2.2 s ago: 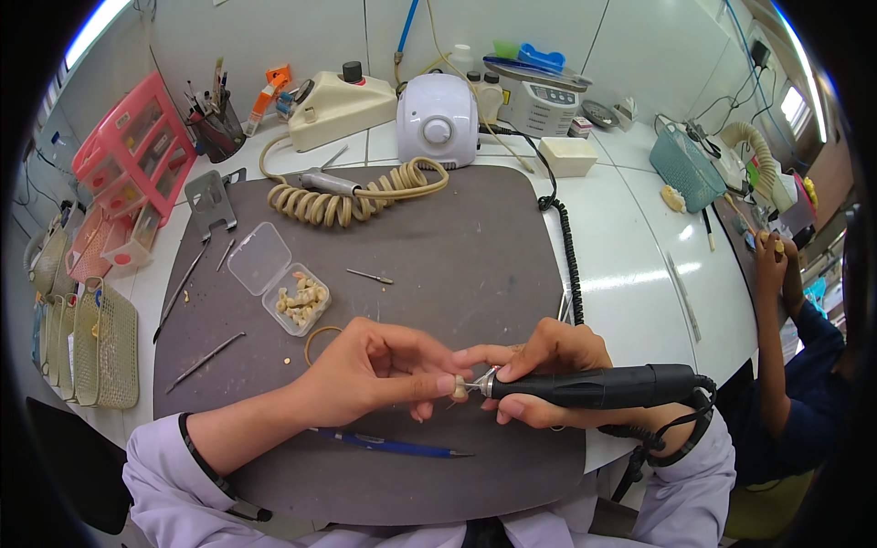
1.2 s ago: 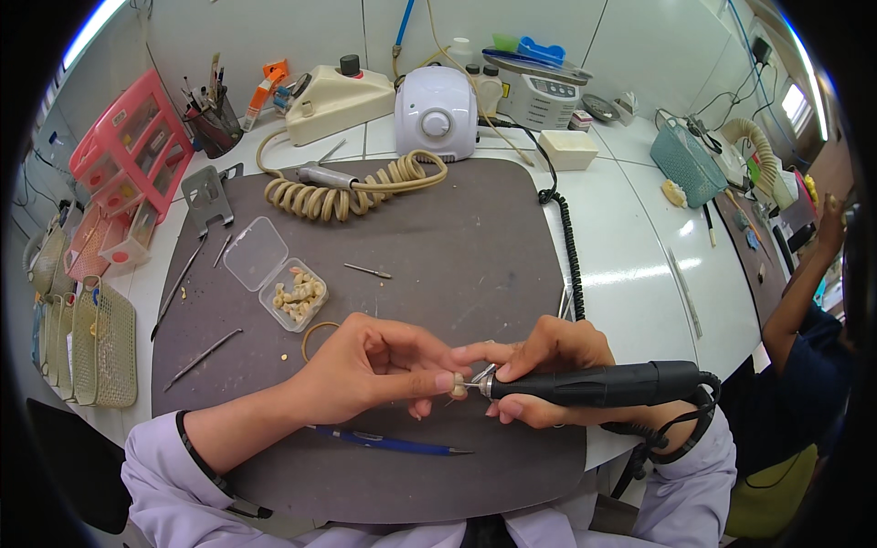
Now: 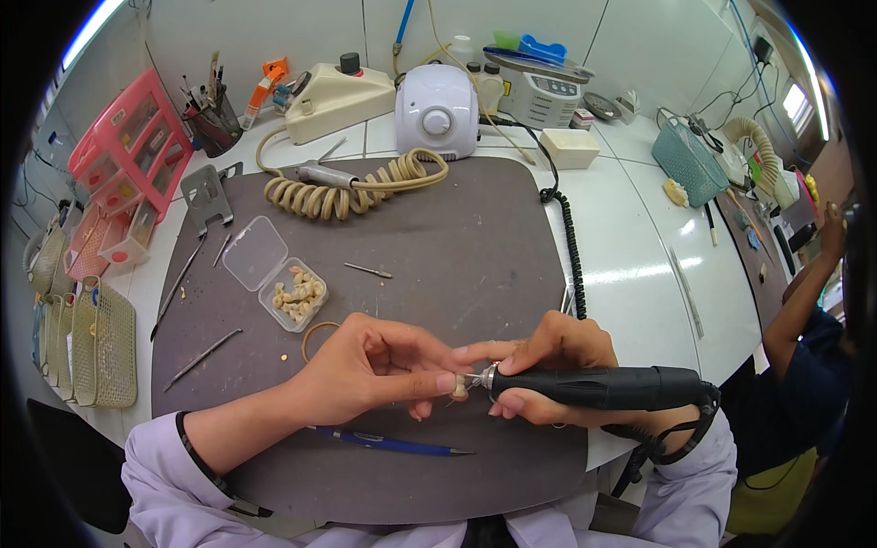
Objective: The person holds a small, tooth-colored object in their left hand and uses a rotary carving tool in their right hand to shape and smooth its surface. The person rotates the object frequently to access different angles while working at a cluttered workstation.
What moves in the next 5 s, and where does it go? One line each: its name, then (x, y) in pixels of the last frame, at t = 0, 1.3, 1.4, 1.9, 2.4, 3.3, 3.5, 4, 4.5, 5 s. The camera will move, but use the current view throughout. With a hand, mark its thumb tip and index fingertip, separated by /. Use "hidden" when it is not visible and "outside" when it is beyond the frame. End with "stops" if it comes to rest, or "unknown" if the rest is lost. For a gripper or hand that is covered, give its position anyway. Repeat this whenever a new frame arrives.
small tooth-colored dental piece: (459, 388) (461, 390) (462, 391) (460, 393) (457, 366) (454, 368) (455, 370) stops
left hand: (447, 386)/(459, 372) (449, 389)/(455, 374) (450, 390)/(456, 374) (448, 391)/(455, 376) (446, 366)/(452, 352) (442, 364)/(451, 349) (443, 366)/(446, 351) (441, 368)/(445, 354) (442, 367)/(449, 357) (443, 372)/(448, 361)
right hand: (508, 407)/(511, 378) (518, 408)/(520, 375) (514, 410)/(515, 377) (509, 410)/(514, 375) (522, 383)/(531, 346) (505, 403)/(514, 363) stops

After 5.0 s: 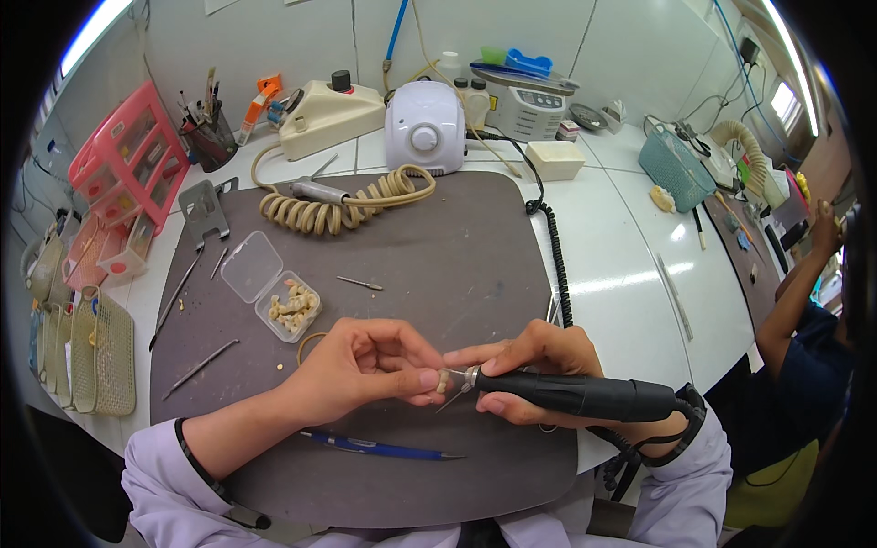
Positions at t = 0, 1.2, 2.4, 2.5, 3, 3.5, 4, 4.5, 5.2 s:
right hand: (489, 408)/(495, 372) (490, 413)/(494, 376) (487, 411)/(490, 376) (488, 413)/(492, 376) (496, 403)/(499, 369) (491, 413)/(493, 383) (490, 415)/(493, 381) (490, 414)/(493, 380) (499, 386)/(507, 358)

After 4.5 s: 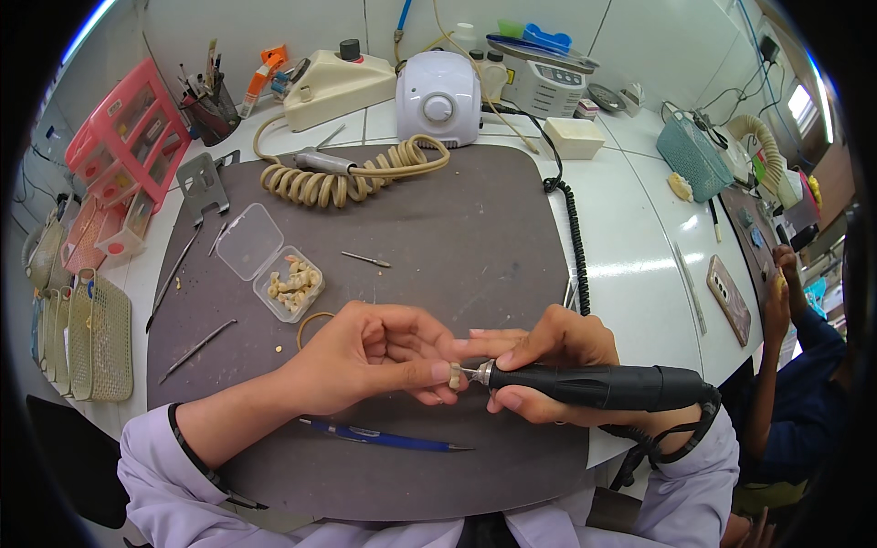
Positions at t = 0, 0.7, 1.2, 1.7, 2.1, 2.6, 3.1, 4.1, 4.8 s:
small tooth-colored dental piece: (454, 373) (453, 368) (450, 370) (445, 373) (443, 371) (443, 368) (442, 365) (441, 352) (462, 353)
black rotary carving handpiece: (593, 386) (602, 375) (609, 369) (598, 398) (592, 382) (583, 383) (577, 384) (581, 399) (668, 406)
right hand: (504, 406)/(509, 369) (516, 377)/(525, 346) (522, 354)/(536, 320) (515, 346)/(543, 325) (538, 305)/(565, 298) (535, 308)/(558, 299) (526, 316)/(551, 305) (525, 332)/(549, 325) (633, 324)/(680, 320)

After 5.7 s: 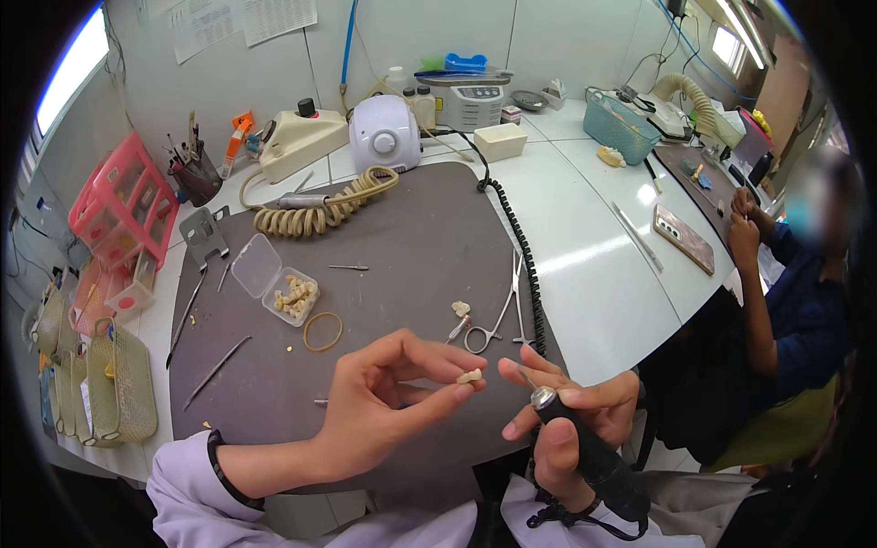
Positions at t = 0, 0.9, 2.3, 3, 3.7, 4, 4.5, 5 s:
black rotary carving handpiece: (592, 456) (565, 444) (565, 444) (563, 446) (559, 446) (562, 445) (563, 444) (565, 451)
right hand: (547, 433)/(581, 389) (499, 420)/(527, 384) (497, 418)/(527, 385) (492, 419)/(520, 383) (488, 421)/(520, 386) (495, 420)/(522, 385) (496, 422)/(521, 387) (501, 417)/(522, 388)

